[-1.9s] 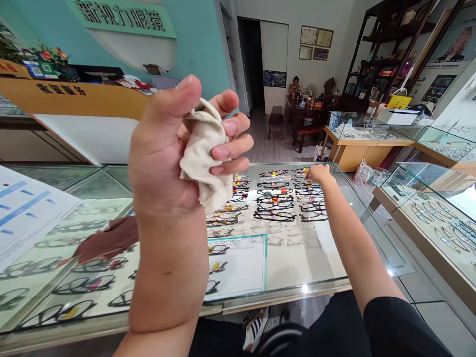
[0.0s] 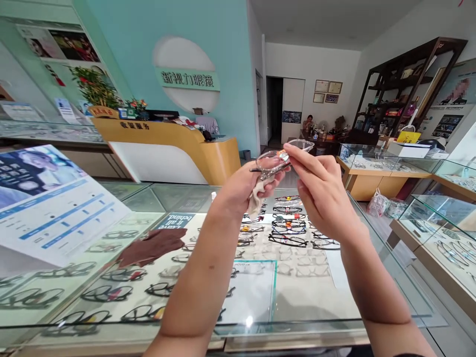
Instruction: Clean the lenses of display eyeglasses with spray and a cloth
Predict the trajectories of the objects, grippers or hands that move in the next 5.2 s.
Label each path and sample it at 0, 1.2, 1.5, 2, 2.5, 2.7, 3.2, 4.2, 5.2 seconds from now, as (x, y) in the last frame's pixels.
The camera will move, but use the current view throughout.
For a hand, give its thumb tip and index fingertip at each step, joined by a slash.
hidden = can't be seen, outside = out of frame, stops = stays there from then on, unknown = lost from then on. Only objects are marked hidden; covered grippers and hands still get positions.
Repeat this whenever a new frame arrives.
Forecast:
beige cleaning cloth: (258, 191) (272, 169) (259, 160) (258, 162) (295, 186) (293, 184) (257, 171) hidden (254, 223)
clear-framed eyeglasses: (284, 155) (306, 158) (300, 172) (312, 159) (327, 156) (333, 152) (354, 144) (347, 151) (311, 198)
small white spray bottle: (218, 204) (218, 204) (218, 204) (218, 204) (218, 204) (218, 204) (218, 204) hidden (261, 201)
left hand: (286, 159)/(278, 167) (290, 161)/(288, 165) (265, 152)/(270, 151) (275, 153)/(277, 152) (308, 185)/(313, 181) (305, 183)/(312, 180) (263, 171)/(246, 152) unknown
right hand: (300, 179)/(272, 152) (302, 170)/(308, 177) (300, 184)/(309, 190) (313, 169)/(318, 178) (328, 157)/(330, 169) (330, 154)/(330, 163) (354, 144)/(352, 155) (348, 155)/(352, 161) (304, 199)/(309, 206)

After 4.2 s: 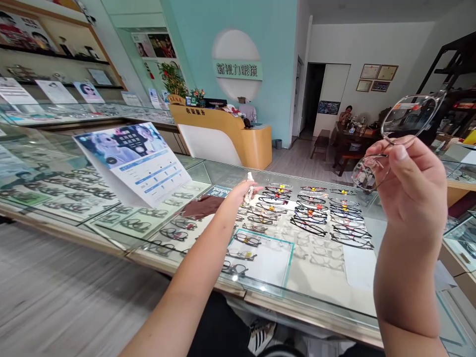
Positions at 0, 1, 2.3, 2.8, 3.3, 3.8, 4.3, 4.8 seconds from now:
beige cleaning cloth: hidden (278, 205) (284, 215) (281, 212) (292, 212) (291, 211) (249, 192) (239, 186)
clear-framed eyeglasses: (387, 144) (336, 192) (306, 209) (303, 210) (319, 203) (318, 202) (337, 191) (335, 192)
small white spray bottle: hidden (290, 184) (292, 195) (290, 198) (300, 210) (301, 209) (251, 173) (248, 183)
right hand: (386, 147)/(390, 156) (329, 191)/(333, 200) (304, 203)/(309, 211) (299, 208)/(302, 216) (317, 198)/(319, 207) (316, 199)/(319, 208) (338, 188)/(338, 197) (336, 189)/(336, 196)

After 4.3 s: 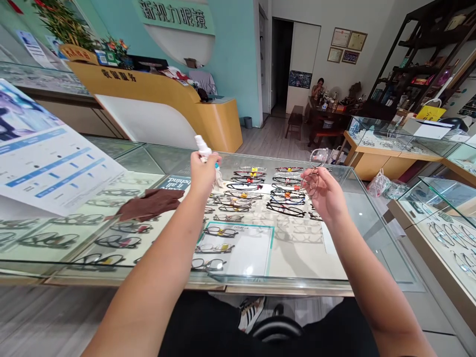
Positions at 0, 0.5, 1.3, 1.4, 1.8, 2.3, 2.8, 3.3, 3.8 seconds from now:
beige cleaning cloth: (216, 178) (202, 172) (196, 176) (209, 177) (261, 191) (269, 202) (278, 200) (281, 197) (280, 196)
clear-framed eyeglasses: (315, 169) (312, 169) (314, 168) (314, 168) (302, 172) (294, 178) stops
small white spray bottle: (206, 154) (208, 168) stops
left hand: (217, 153)/(208, 153) (216, 172)/(210, 172) (183, 145)/(182, 153) (202, 148)/(192, 154) (267, 171)/(260, 173) (278, 178)/(275, 188) (284, 187)/(279, 184) (286, 186)/(279, 185) (293, 191)/(282, 191)
right hand: (316, 165)/(316, 174) (314, 166)/(314, 174) (315, 167)/(317, 174) (315, 167)/(317, 175) (305, 173)/(306, 183) (296, 178)/(298, 188) (299, 177)/(300, 186) (294, 181)/(296, 187) (295, 181)/(294, 188)

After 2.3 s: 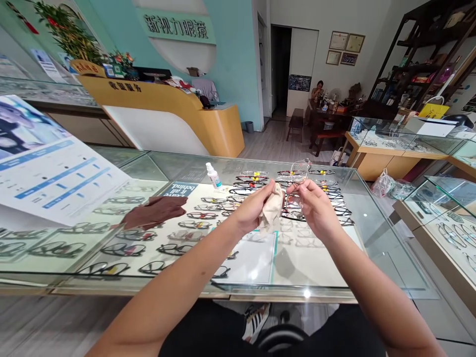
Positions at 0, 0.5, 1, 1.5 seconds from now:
beige cleaning cloth: (272, 207) (281, 205) (284, 202) (283, 200)
left hand: (281, 183)/(278, 192) (286, 191)/(281, 189) (288, 190)/(281, 189) (296, 196)/(285, 195)

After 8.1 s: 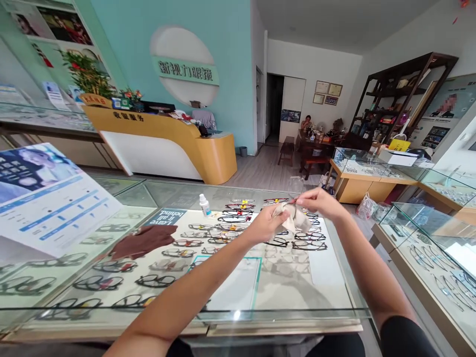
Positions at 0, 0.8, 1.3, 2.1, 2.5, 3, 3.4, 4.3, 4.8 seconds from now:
beige cleaning cloth: (291, 217) (287, 201) (286, 196) (285, 198) (276, 187) (276, 185) (277, 189) (279, 184) (276, 188)
clear-framed eyeglasses: (295, 195) (293, 175) (294, 175) (295, 176) (291, 169) (281, 178) (279, 178) (285, 182) (286, 189)
left hand: (297, 210)/(288, 217) (298, 185)/(292, 194) (290, 182)/(293, 193) (292, 182)/(293, 192) (276, 167)/(277, 186) (281, 170)/(276, 184) (291, 182)/(278, 188) (286, 178)/(285, 184) (285, 172)/(279, 187)
right hand: (294, 202)/(294, 206) (296, 186)/(282, 184) (295, 182)/(282, 186) (294, 181)/(282, 184) (294, 172)/(288, 183) (283, 182)/(281, 199) (283, 184)/(285, 203) (290, 183)/(289, 197) (283, 191)/(275, 206)

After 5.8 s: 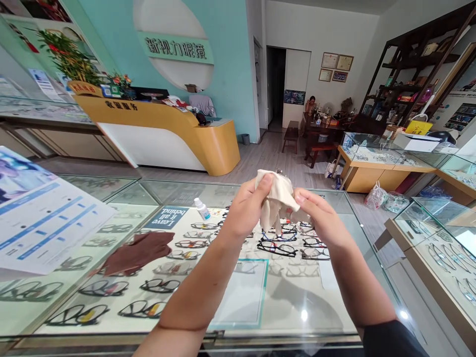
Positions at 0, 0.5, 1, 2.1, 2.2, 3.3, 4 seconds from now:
beige cleaning cloth: (277, 196) (252, 192) (269, 203) (239, 199) (239, 201) (247, 192) (243, 190)
clear-framed eyeglasses: (290, 191) (304, 183) (300, 201) (290, 184) (290, 185) (293, 172) (290, 171)
left hand: (276, 172)/(278, 194) (269, 176)/(264, 191) (300, 214)/(289, 176) (283, 192)/(248, 168) (282, 193)/(247, 171) (281, 179)/(255, 161) (278, 180)/(254, 157)
right hand: (292, 194)/(292, 214) (313, 187)/(308, 207) (307, 201)/(307, 222) (315, 207)/(329, 177) (314, 204)/(326, 177) (319, 188)/(329, 168) (317, 188)/(328, 169)

